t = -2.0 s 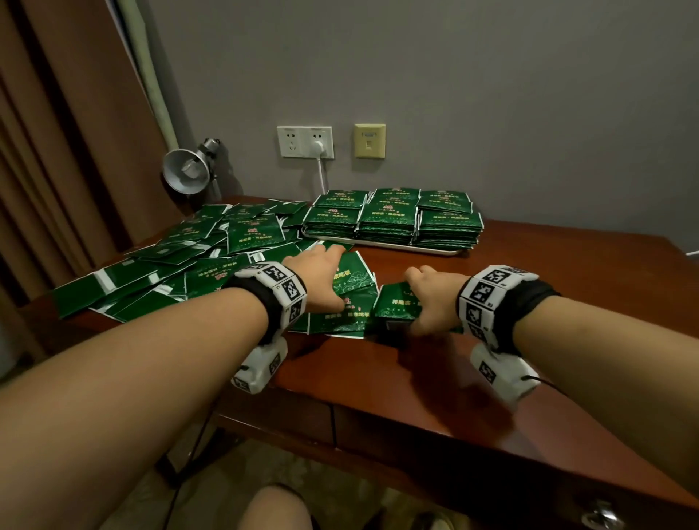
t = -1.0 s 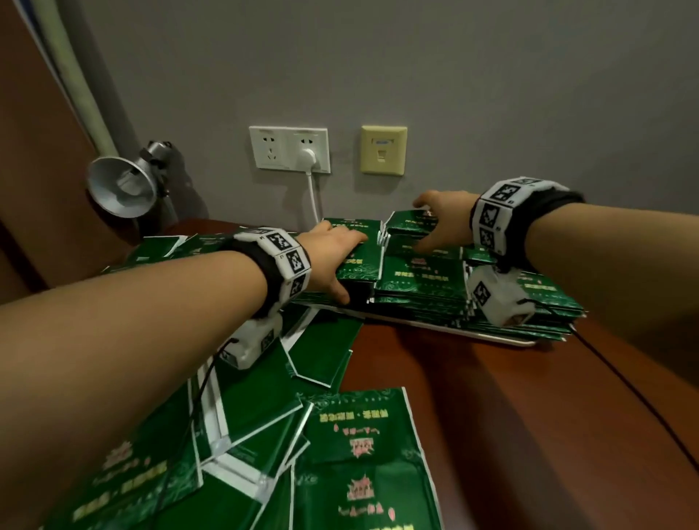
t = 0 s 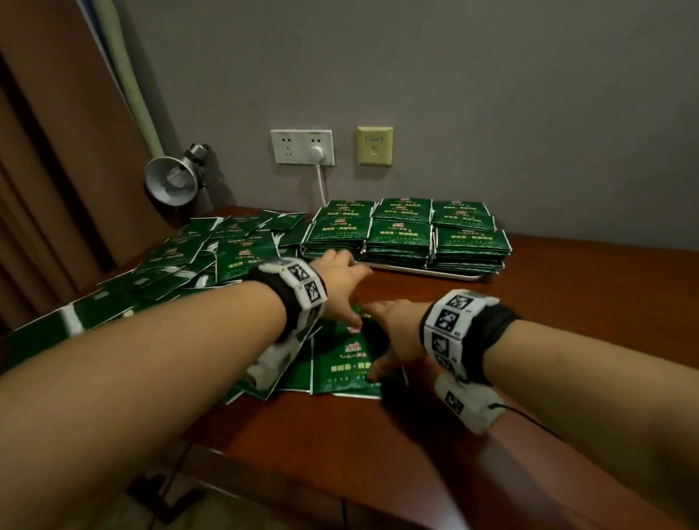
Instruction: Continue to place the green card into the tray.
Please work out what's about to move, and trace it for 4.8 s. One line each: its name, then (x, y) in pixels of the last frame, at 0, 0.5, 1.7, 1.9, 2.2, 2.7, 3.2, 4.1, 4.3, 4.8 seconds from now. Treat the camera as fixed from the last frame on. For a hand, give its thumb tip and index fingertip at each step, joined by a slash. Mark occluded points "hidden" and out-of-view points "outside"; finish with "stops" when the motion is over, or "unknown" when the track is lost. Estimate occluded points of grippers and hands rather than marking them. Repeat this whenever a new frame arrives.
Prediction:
green card packet: (347, 366) (360, 339) (438, 313) (404, 313) (397, 314) (421, 346) (407, 355) (410, 349) (407, 343) (393, 329)
green card packet: (341, 331) (351, 366) (373, 364) (373, 362) (372, 365) (371, 361) (369, 350) (365, 339) (366, 344) (361, 337)
left hand: (361, 327)/(368, 270) (357, 379)/(342, 297) (391, 408)/(381, 350) (382, 396)/(384, 343) (354, 388)/(388, 343) (367, 333)/(385, 309) (374, 370)/(372, 339) (373, 379)/(348, 323) (361, 382)/(352, 319) (358, 383)/(352, 322)
right hand: (366, 376)/(365, 312) (357, 379)/(371, 329) (450, 323)/(455, 318) (419, 318)/(429, 311) (412, 324)/(418, 313) (423, 336)/(442, 332) (392, 380)/(427, 342) (391, 399)/(428, 335) (403, 385)/(422, 330) (391, 359)/(404, 308)

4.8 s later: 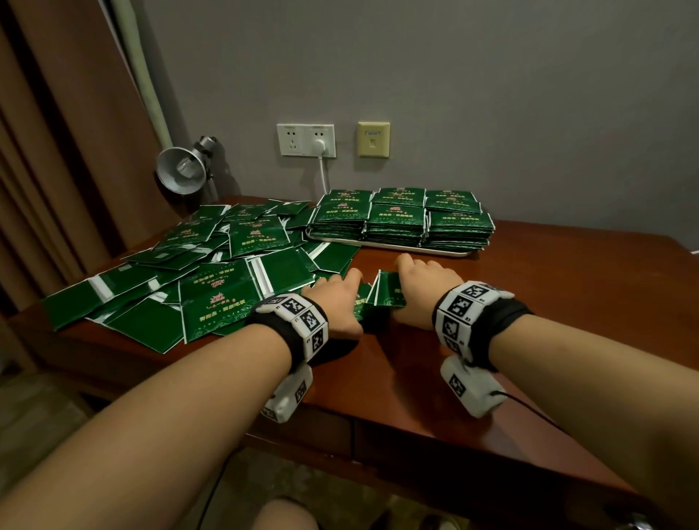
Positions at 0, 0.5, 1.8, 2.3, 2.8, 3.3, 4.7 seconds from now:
green card packet: (392, 290) (394, 238) (362, 190) stops
green card packet: (364, 298) (352, 279) (353, 200) (346, 197) stops
green card packet: hidden hidden hidden hidden (330, 281) (335, 286) (408, 309)
left hand: (361, 336)/(356, 286) (349, 311)/(345, 252) (350, 205)/(351, 183) (331, 209)/(335, 196) (323, 304)/(309, 288) (323, 305)/(325, 290) (337, 299)/(328, 277)
right hand: (390, 314)/(401, 273) (396, 259)/(408, 230) (349, 186)/(354, 184) (364, 186)/(376, 185) (332, 290)/(327, 264) (345, 292)/(349, 291) (402, 285)/(386, 260)

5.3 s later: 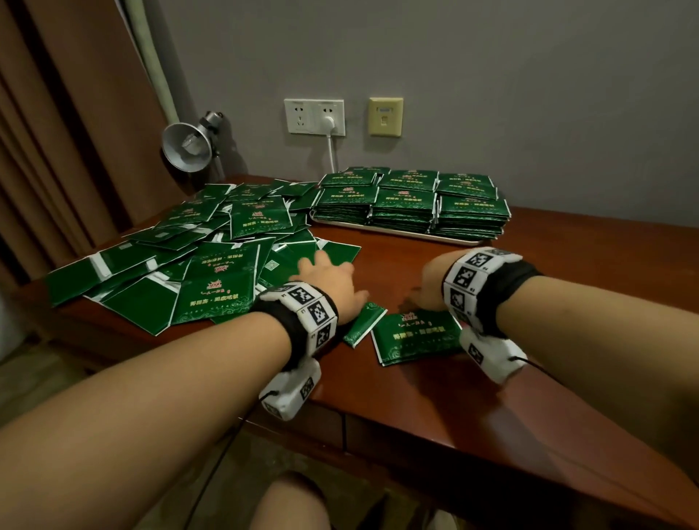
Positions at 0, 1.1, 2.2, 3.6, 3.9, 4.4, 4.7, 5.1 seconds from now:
green card packet: (416, 334) (409, 288) (460, 198) (476, 203) stops
green card packet: (362, 323) (364, 293) (417, 200) (402, 196) stops
green card packet: hidden hidden hidden (322, 259) (350, 275) (411, 314) (410, 316) (396, 295)
green card packet: hidden hidden hidden (291, 262) (300, 266) (370, 299) (352, 293) (321, 291)
green card packet: (223, 266) (223, 266) (223, 266) (223, 266) (223, 266) (327, 265) (358, 265) (358, 265)
left hand: (366, 296)/(346, 284) (369, 337)/(348, 277) (408, 222)/(423, 185) (316, 303)/(291, 277) (287, 303)/(295, 284) (344, 321)/(362, 302) (337, 292)/(343, 292) (293, 287)/(287, 269)
right hand: (402, 301)/(431, 294) (413, 323)/(417, 272) (458, 219)/(459, 185) (331, 292)/(335, 279) (344, 310)/(356, 287) (426, 356)/(418, 321) (431, 365)/(405, 311) (416, 300)/(421, 287)

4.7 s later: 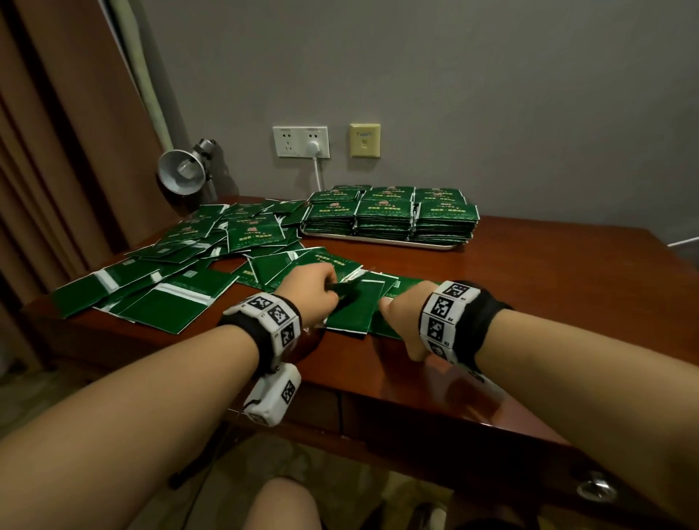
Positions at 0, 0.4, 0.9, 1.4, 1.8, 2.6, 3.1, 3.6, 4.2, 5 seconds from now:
green card packet: (393, 308) (380, 291) (408, 306) (408, 331) (411, 338) (406, 340) (408, 317) (382, 307) (390, 210) (337, 171)
green card packet: (342, 290) (314, 291) (332, 297) (336, 297) (324, 308) (356, 299) (364, 301) (353, 265) (341, 211) (338, 204)
left hand: (329, 290)/(334, 289) (290, 288)/(284, 272) (326, 322)/(315, 295) (317, 282)/(339, 289) (309, 279)/(287, 283) (343, 294)/(345, 289) (378, 333)/(354, 282) (343, 293)/(343, 254) (336, 244)/(338, 203) (340, 224)/(347, 195)
right hand: (413, 348)/(389, 305) (398, 294)/(402, 283) (411, 308)/(429, 295) (393, 310)/(423, 285) (380, 315)/(422, 295) (382, 346)/(419, 326) (384, 335)/(414, 293) (392, 345)/(395, 302) (392, 239)/(392, 209) (338, 188)/(340, 172)

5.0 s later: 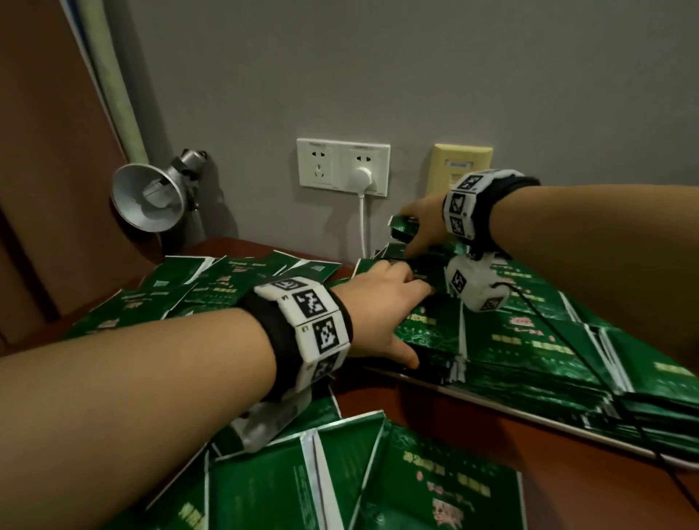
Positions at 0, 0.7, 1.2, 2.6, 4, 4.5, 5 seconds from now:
green card packet: (406, 228) (437, 266) (476, 315) stops
green card packet: (424, 319) (447, 335) (424, 366) stops
green card packet: (448, 492) (448, 492) outside outside outside outside outside
left hand: (420, 356)/(430, 284) (443, 421)/(442, 314) outside outside outside outside outside
right hand: (402, 256)/(404, 223) (464, 291)/(445, 243) outside outside outside outside outside

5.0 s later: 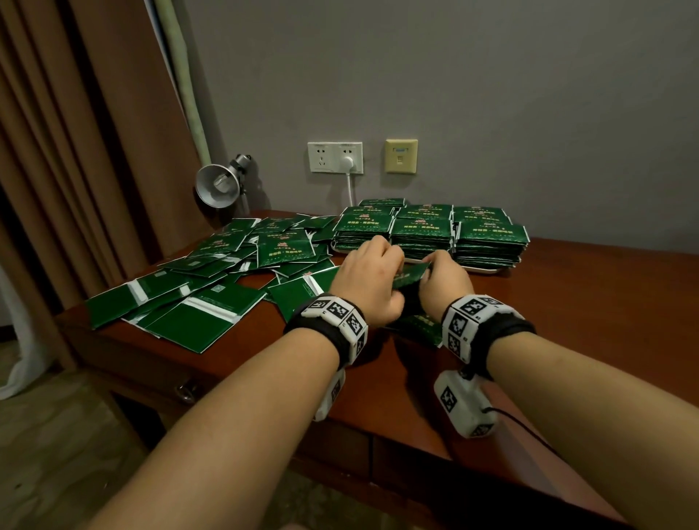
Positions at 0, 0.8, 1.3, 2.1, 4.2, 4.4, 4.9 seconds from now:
green card packet: (408, 282) (410, 305) (415, 297) (489, 189) (482, 209) stops
green card packet: (410, 326) (385, 318) (389, 304) (444, 169) (428, 205) stops
green card packet: (303, 290) (303, 290) (303, 290) (303, 290) (303, 290) (303, 290) (326, 289)
left hand: (396, 292)/(395, 270) (402, 347)/(384, 296) (396, 332)/(392, 270) (431, 214)/(439, 164) (381, 311)/(374, 295) (373, 310)/(363, 291) (376, 314)/(347, 300)
right hand: (427, 269)/(425, 263) (411, 325)/(430, 303) (419, 327)/(438, 287) (490, 221)/(503, 185) (406, 330)/(409, 307) (399, 333)/(408, 302) (387, 330)/(407, 295)

